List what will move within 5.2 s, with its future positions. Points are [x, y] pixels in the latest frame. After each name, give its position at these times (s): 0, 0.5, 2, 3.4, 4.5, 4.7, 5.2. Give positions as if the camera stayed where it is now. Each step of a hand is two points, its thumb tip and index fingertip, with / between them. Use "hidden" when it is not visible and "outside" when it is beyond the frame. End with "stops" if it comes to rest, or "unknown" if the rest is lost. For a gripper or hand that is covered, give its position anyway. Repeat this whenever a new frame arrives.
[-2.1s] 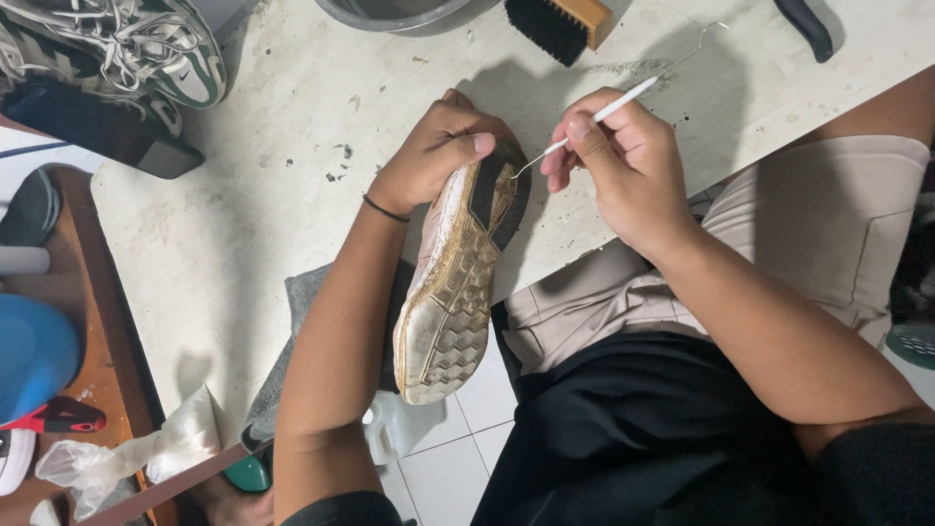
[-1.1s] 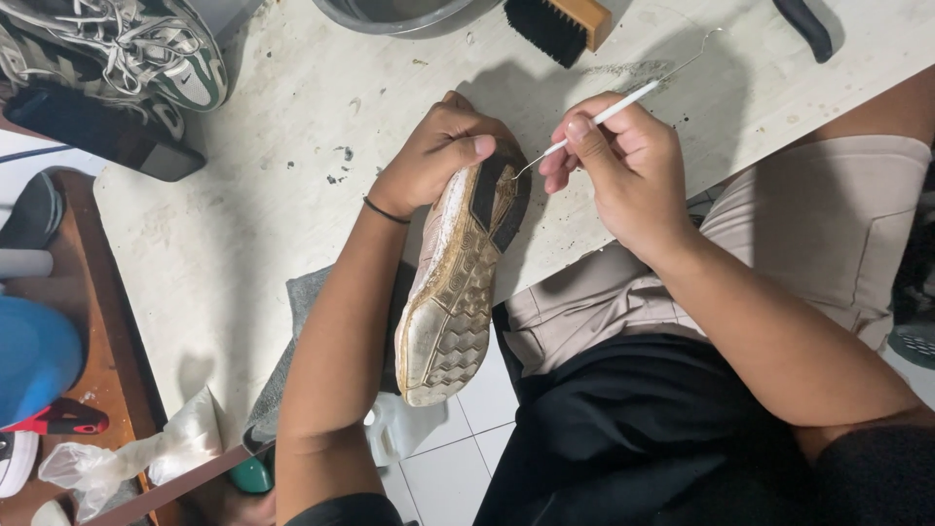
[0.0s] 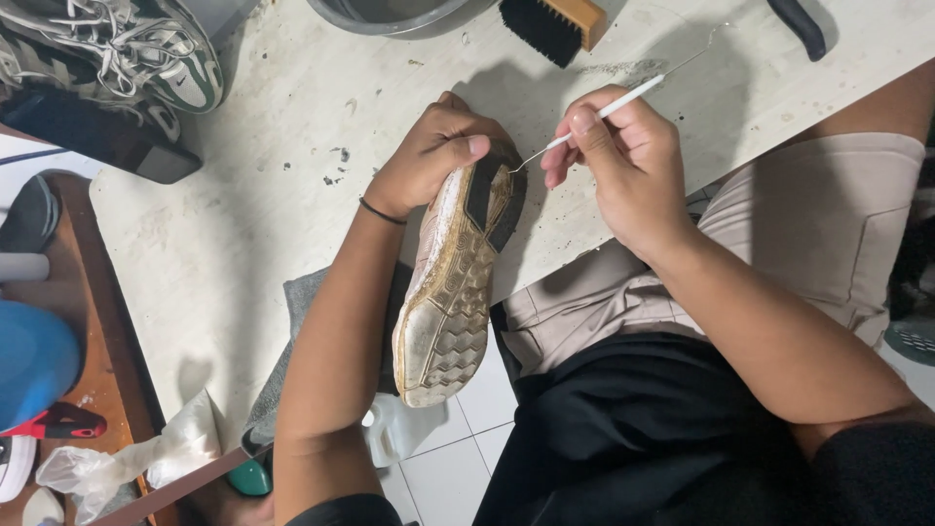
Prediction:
pale pink sneaker with dirty sole: [454, 276] [453, 276] [454, 276] [377, 271] [365, 246] [362, 241] [309, 251]
white double-ended metal pick: [615, 105] [610, 112] [629, 154] [648, 132] [642, 128] [640, 131] [732, 101]
left hand: [495, 140]/[512, 167] [488, 137]/[512, 164] [500, 144]/[487, 176] [419, 158]/[393, 176] [327, 118]/[360, 152] [322, 107]/[390, 143] [237, 140]/[325, 160]
right hand: [572, 121]/[561, 139] [561, 135]/[552, 155] [582, 163]/[562, 175] [607, 111]/[584, 123] [636, 112]/[594, 118] [651, 116]/[604, 125] [734, 93]/[712, 101]

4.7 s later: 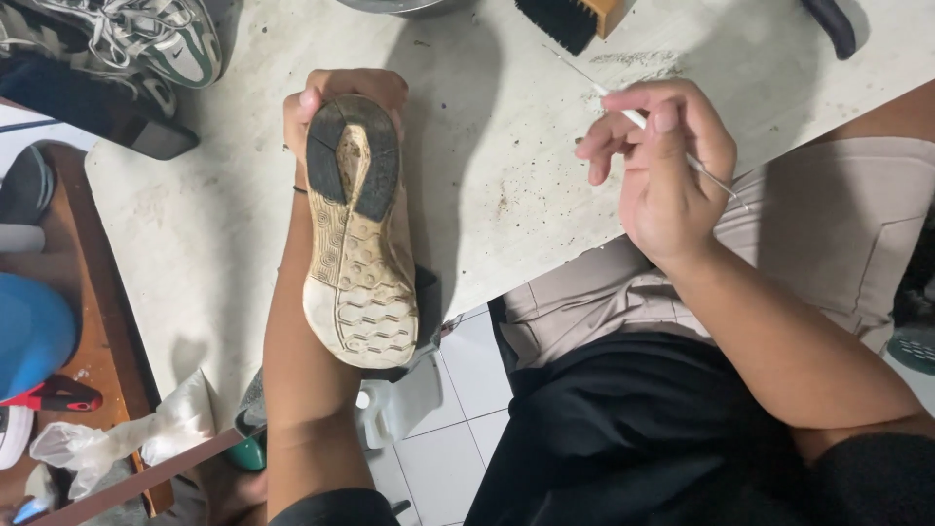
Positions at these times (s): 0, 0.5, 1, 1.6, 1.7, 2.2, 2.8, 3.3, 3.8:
pale pink sneaker with dirty sole: [358, 231] [302, 240] [300, 222] [440, 263] [440, 263] [441, 265] stops
white double-ended metal pick: [650, 127] [748, 97] [750, 91] [641, 201] [644, 200] [639, 203] [626, 202] [630, 213] [627, 220]
left hand: [318, 89]/[388, 129] [227, 121]/[320, 146] [288, 116]/[367, 152] [486, 136]/[480, 172] [487, 136]/[469, 171] [496, 138]/[487, 171] [501, 138]/[486, 172] [509, 143]/[479, 175] [511, 145]/[475, 172]
right hand: [662, 112]/[612, 119] [751, 89]/[727, 97] [746, 121]/[708, 87] [596, 196]/[585, 195] [594, 192]/[585, 196] [585, 200]/[578, 209] [558, 198]/[551, 206] [564, 208]/[557, 215] [565, 213]/[561, 221]

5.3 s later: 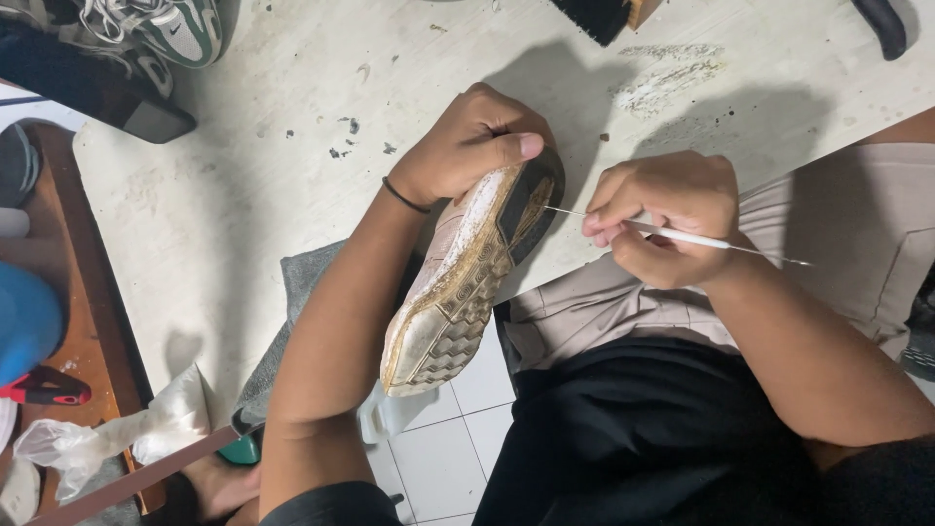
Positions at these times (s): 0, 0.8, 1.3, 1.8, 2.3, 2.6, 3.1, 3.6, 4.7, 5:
white double-ended metal pick: [675, 234] [685, 217] [672, 217] [662, 221] [674, 232] [683, 221] [656, 212] [657, 209] [666, 210] [655, 215]
left hand: [551, 141]/[500, 162] [539, 138]/[521, 169] [530, 134]/[523, 164] [531, 132]/[532, 163] [534, 134]/[512, 167] [530, 131]/[522, 165] [532, 132]/[506, 165] [529, 133]/[532, 163] [530, 132]/[503, 165] [527, 132]/[515, 164]
right hand: [612, 212]/[601, 226] [621, 211]/[614, 212] [612, 204]/[607, 211] [606, 209]/[596, 219] [604, 213]/[594, 225] [616, 208]/[607, 209] [591, 197]/[588, 197] [580, 199]/[588, 192] [592, 199]/[597, 196] [586, 206]/[612, 200]

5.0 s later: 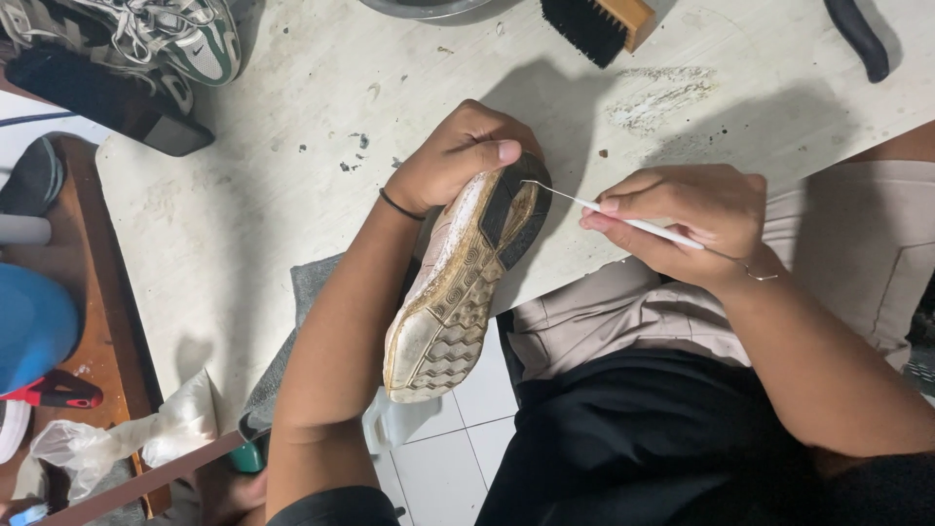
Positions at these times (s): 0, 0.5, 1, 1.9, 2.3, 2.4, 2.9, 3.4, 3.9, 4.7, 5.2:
white double-ended metal pick: [649, 228] [649, 248] [644, 251] [670, 241] [667, 242] [682, 235] [675, 238] [668, 240] [671, 238] [682, 232] [669, 232]
left hand: [527, 148]/[516, 178] [532, 150]/[531, 182] [535, 151]/[532, 179] [547, 152]/[499, 173] [550, 154]/[497, 173] [550, 154]/[494, 173] [551, 155]/[494, 173] [555, 156]/[493, 175] [554, 156]/[497, 177] stops
right hand: [583, 219]/[607, 213] [603, 227]/[614, 241] [605, 229]/[617, 245] [617, 234]/[630, 244] [623, 231]/[635, 242] [626, 232]/[636, 240] [633, 227]/[642, 237] [624, 227]/[635, 239] [625, 228]/[636, 236] stops

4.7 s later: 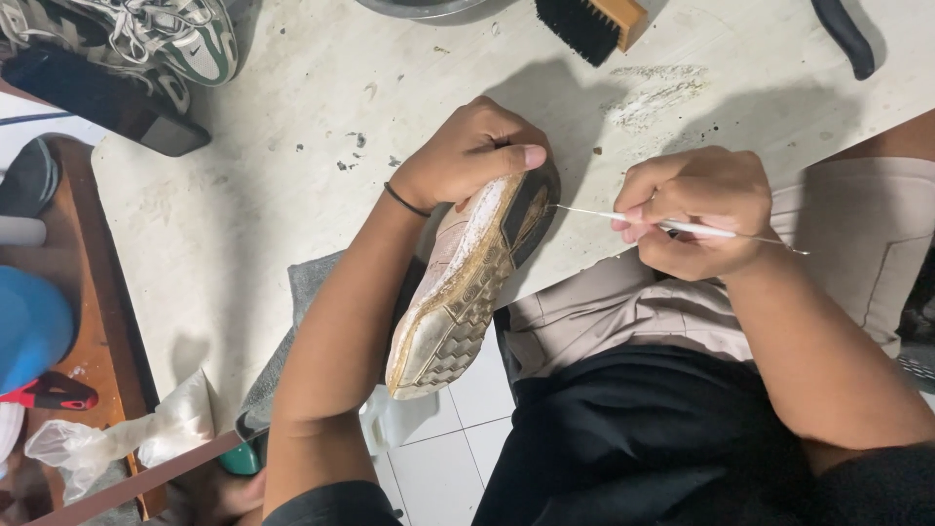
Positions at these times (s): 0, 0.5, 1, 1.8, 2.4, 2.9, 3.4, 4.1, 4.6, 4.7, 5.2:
white double-ended metal pick: [676, 225] [664, 225] [661, 230] [656, 232] [660, 232] [653, 232] [660, 229] [669, 229] [665, 229] [677, 228] [681, 228]
right hand: [621, 221]/[631, 226] [619, 218]/[631, 225] [618, 220]/[633, 228] [618, 221]/[632, 229] [620, 220]/[625, 228] [617, 221]/[622, 229] [622, 216]/[627, 226] [629, 212]/[633, 226] [626, 216]/[630, 226] [637, 212]/[640, 226] [639, 208]/[645, 231]

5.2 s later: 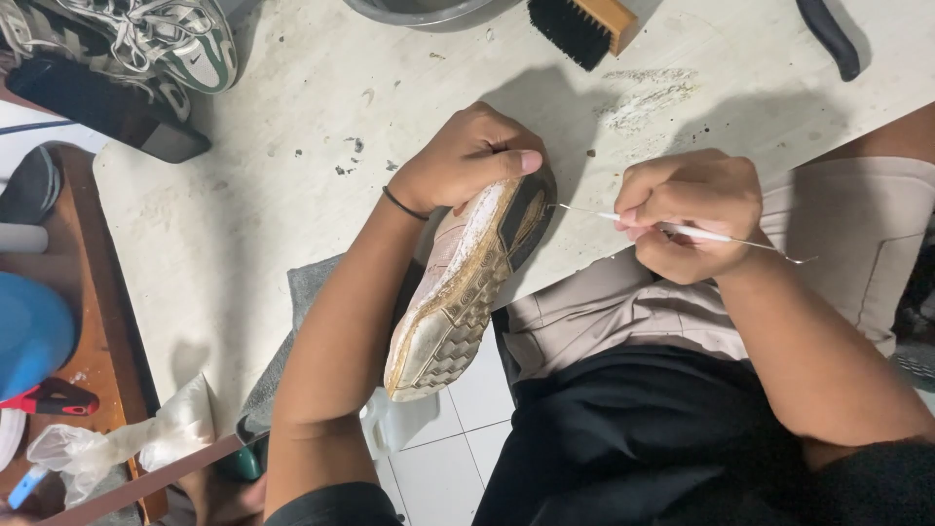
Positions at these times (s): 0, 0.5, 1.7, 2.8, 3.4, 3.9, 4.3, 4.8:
white double-ended metal pick: [673, 228] [669, 231] [648, 239] [628, 257] [650, 237] [647, 237] [643, 242] [649, 234]
right hand: [633, 208]/[638, 231] [619, 217]/[623, 237] [611, 224]/[614, 246] [599, 236]/[601, 256] [604, 226]/[606, 244] [606, 227]/[611, 243] [603, 230]/[606, 246] [601, 222]/[610, 238]

